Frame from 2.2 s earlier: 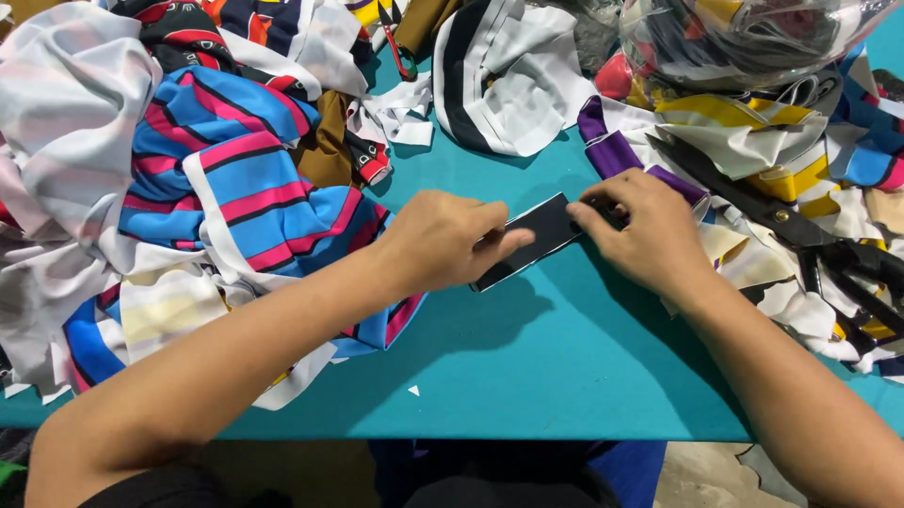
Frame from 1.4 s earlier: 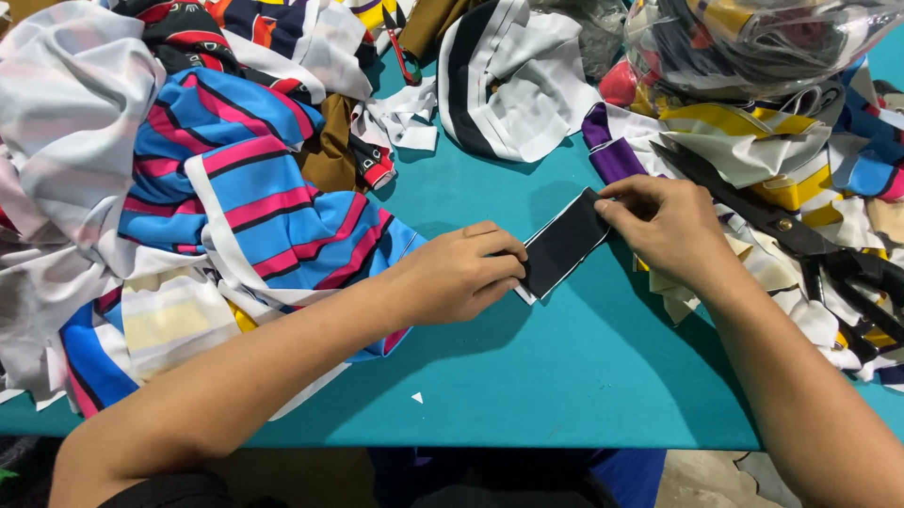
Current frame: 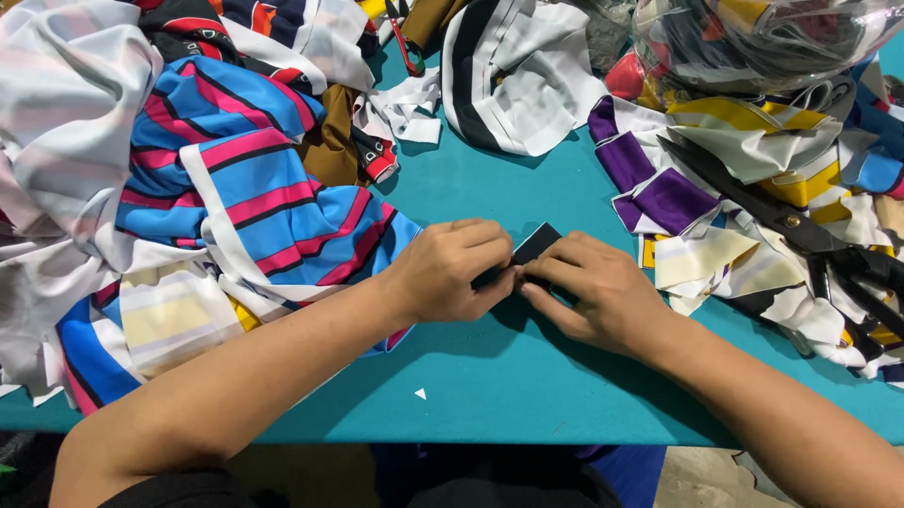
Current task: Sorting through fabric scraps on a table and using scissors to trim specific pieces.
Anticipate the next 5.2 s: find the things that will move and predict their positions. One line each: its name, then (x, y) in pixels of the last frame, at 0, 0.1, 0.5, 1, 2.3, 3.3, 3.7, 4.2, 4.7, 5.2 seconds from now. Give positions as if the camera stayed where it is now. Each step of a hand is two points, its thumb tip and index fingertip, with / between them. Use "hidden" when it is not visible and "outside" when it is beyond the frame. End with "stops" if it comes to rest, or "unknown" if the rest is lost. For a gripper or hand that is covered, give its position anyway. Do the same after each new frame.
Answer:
small black fabric piece with white edges: (534, 251) (535, 251) (539, 263) (525, 268) (539, 244) (552, 241) (555, 243) (552, 235) (559, 220) (554, 221)
left hand: (518, 266)/(495, 272) (518, 265)/(512, 263) (522, 290)/(509, 284) (529, 278)/(519, 273) (523, 233)/(517, 248) (543, 233)/(553, 238) (526, 225)/(552, 219) (537, 237)/(552, 219) (547, 224)/(558, 225) (550, 232)/(563, 230)
right hand: (523, 284)/(522, 274) (528, 272)/(527, 269) (557, 245)/(564, 235) (553, 259)/(546, 249) (568, 246)/(558, 180) (563, 250)/(553, 225) (574, 238)/(555, 229) (577, 242)/(555, 208) (568, 227)/(567, 210) (573, 224)/(560, 209)

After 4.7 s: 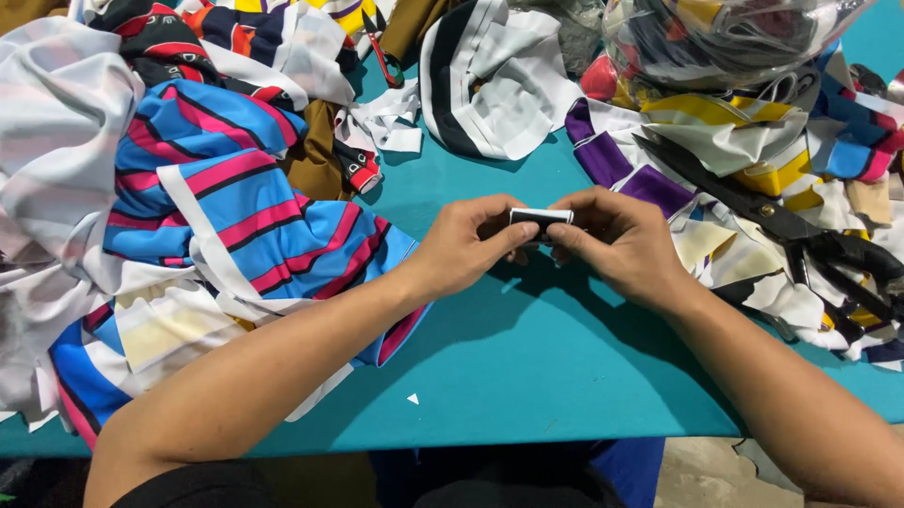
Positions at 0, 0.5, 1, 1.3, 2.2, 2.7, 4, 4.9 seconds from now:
small black fabric piece with white edges: (541, 223) (536, 224) (543, 225) (579, 189) hidden hidden hidden hidden
long black-and-white striped fabric strip: (492, 82) (492, 82) (492, 82) (492, 82) (492, 82) (492, 82) (522, 144) (561, 215)
left hand: (530, 227)/(541, 228) (533, 235)/(545, 232) (536, 238)/(542, 241) (527, 223)/(537, 236) (532, 238)/(542, 254) (522, 228)/(559, 201) (539, 264)/(540, 272) (419, 152)/(411, 149)
right hand: (550, 229)/(548, 213) (555, 226)/(542, 212) (560, 230)/(548, 211) (598, 204)/(596, 166) unknown

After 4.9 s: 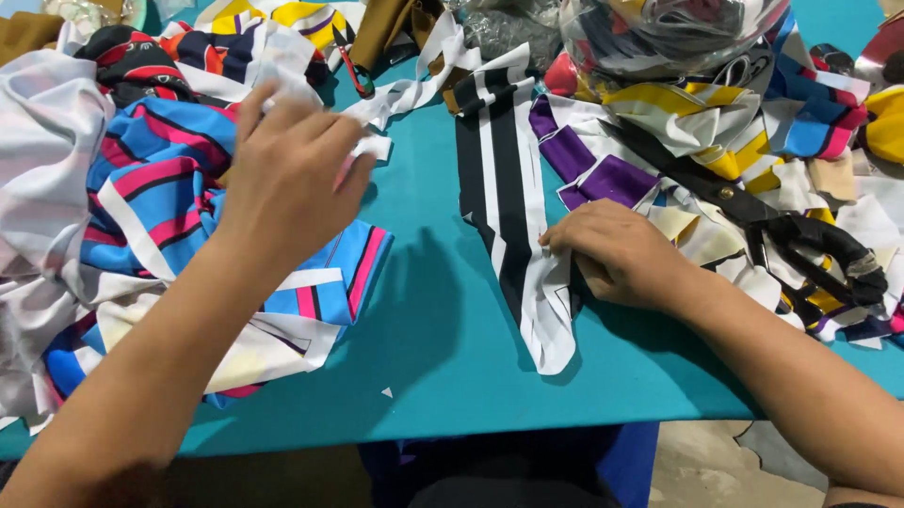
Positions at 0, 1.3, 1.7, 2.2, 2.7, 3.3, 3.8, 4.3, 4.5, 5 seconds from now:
long black-and-white striped fabric strip: (511, 205) (539, 220) (554, 224) (532, 193) (516, 205) (521, 198) (529, 188) (506, 176) (505, 182) (521, 198)
left hand: (369, 150)/(361, 147) (366, 156)/(371, 138) (459, 211)/(466, 181) (435, 154)/(439, 148) (419, 155)/(433, 165) (449, 164)/(446, 154) (410, 153)/(451, 95) (463, 90)/(501, 120) (483, 117)/(491, 125) (514, 173)/(523, 196)
right hand: (581, 252)/(553, 256) (604, 200)/(593, 179) (598, 209)/(609, 164) (566, 228)/(566, 161) (562, 208)/(549, 184) (568, 227)/(557, 192) (582, 191)/(551, 169) (523, 213)/(538, 50) (531, 232)/(549, 97) (552, 233)/(564, 93)

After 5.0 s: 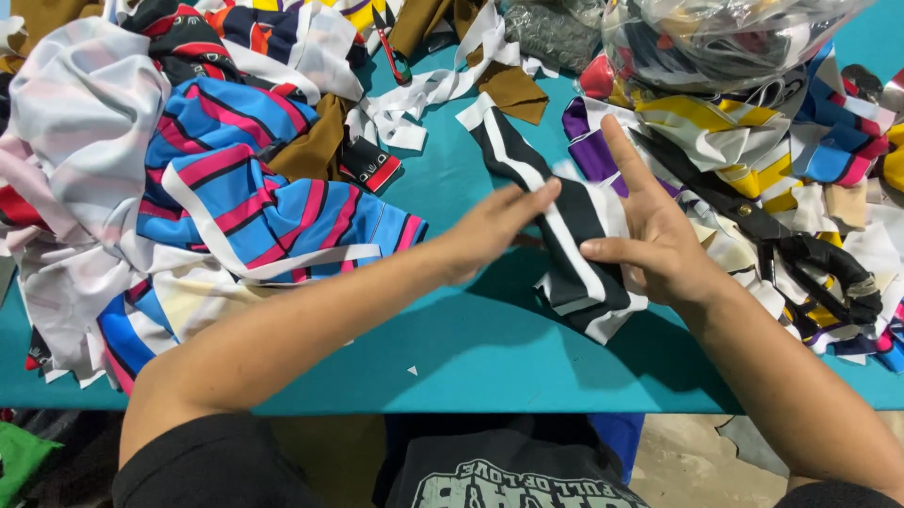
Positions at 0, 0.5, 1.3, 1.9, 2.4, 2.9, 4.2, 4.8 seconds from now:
long black-and-white striped fabric strip: (565, 219) (579, 221) (554, 223) (542, 208) (542, 243) (540, 243) (546, 166) (532, 128)
left hand: (553, 187)/(552, 200) (544, 194)/(576, 256) (544, 168)/(548, 173) (512, 127)/(492, 82) (500, 138)/(525, 107) (490, 129)/(513, 63) (498, 30)/(511, 17) (565, 253)/(591, 223)
right hand: (588, 250)/(608, 114) (589, 248)/(641, 117) (582, 250)/(619, 143) (566, 292)/(545, 267) (564, 339)/(541, 288) (567, 375)/(536, 304) (592, 300)/(579, 275) (706, 221)/(722, 193)

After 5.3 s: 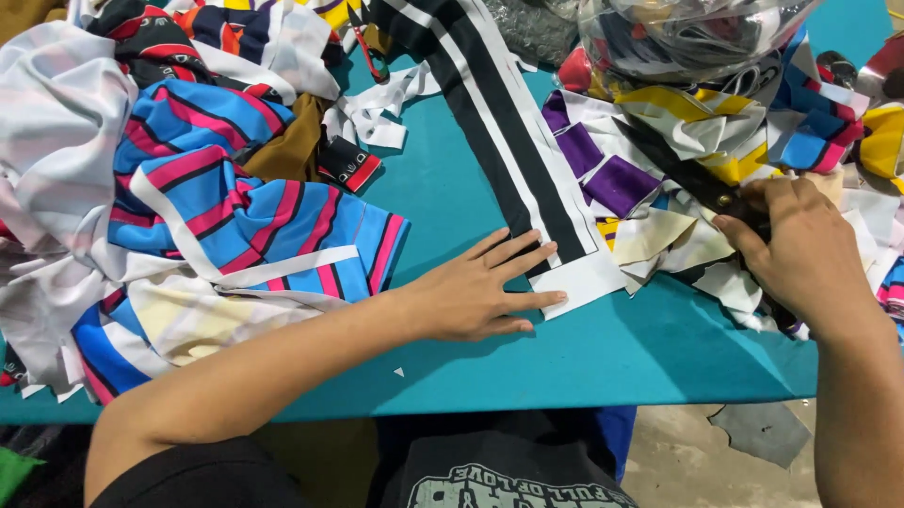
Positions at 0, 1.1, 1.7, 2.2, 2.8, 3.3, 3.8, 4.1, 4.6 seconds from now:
long black-and-white striped fabric strip: (506, 141) (429, 121) (429, 121) (429, 121) (429, 121) (481, 123) (489, 147) (506, 176) (490, 118)
large black scissors: (727, 202) (659, 211) (442, 223) (461, 221) (511, 196) (592, 161) (602, 143) (597, 152) (605, 151)
left hand: (527, 328)/(565, 296) (529, 312)/(550, 282) (495, 209)/(516, 226) (485, 203)/(510, 211) (542, 165)/(542, 200) (582, 247)/(549, 246) (535, 234)/(534, 237) (461, 125)/(468, 128) (510, 165)/(493, 117)
right hand: (715, 221)/(751, 196) (666, 245)/(677, 198) (496, 244)/(500, 215) (560, 283)/(545, 237) (570, 295)/(561, 194) (609, 255)/(622, 191) (597, 235)/(619, 180) (602, 234)/(614, 184) (591, 232)/(621, 180)

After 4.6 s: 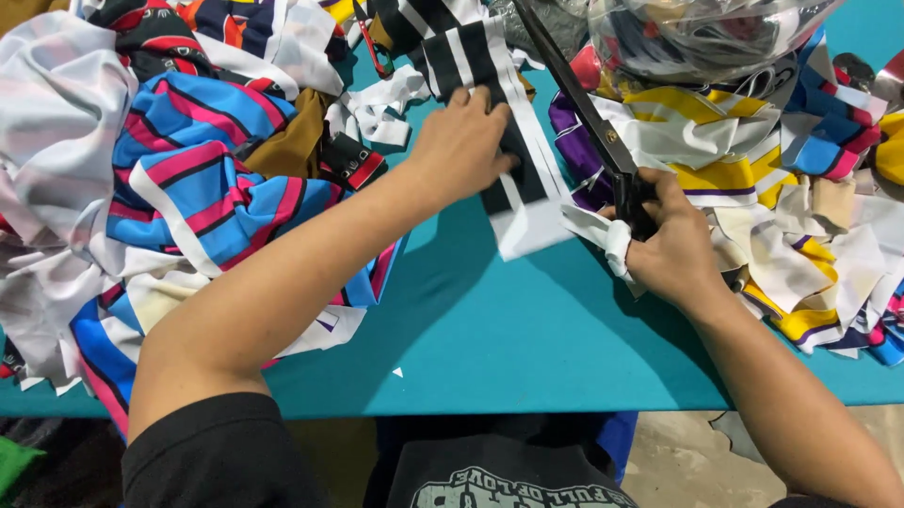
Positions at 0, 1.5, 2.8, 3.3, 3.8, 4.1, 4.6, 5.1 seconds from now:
long black-and-white striped fabric strip: (494, 113) (470, 102) (458, 101) (477, 113) (496, 112) (481, 85) (468, 72) (464, 77)
large black scissors: (612, 148) (593, 123) (579, 122) (561, 141) (593, 129) (590, 128) (585, 129) (583, 104)
left hand: (514, 161)/(497, 112) (513, 203)/(544, 187) (518, 214)/(539, 152) (485, 187)/(487, 186) (454, 59)/(476, 33) (499, 158)/(455, 131) (504, 154)/(492, 91) (526, 173)/(516, 129)
right hand: (595, 232)/(627, 179) (597, 205)/(601, 146) (575, 189)/(586, 147) (576, 222)/(593, 167) (585, 216)/(614, 160) (588, 212)/(609, 159) (590, 212)/(605, 160) (579, 193)/(594, 129)

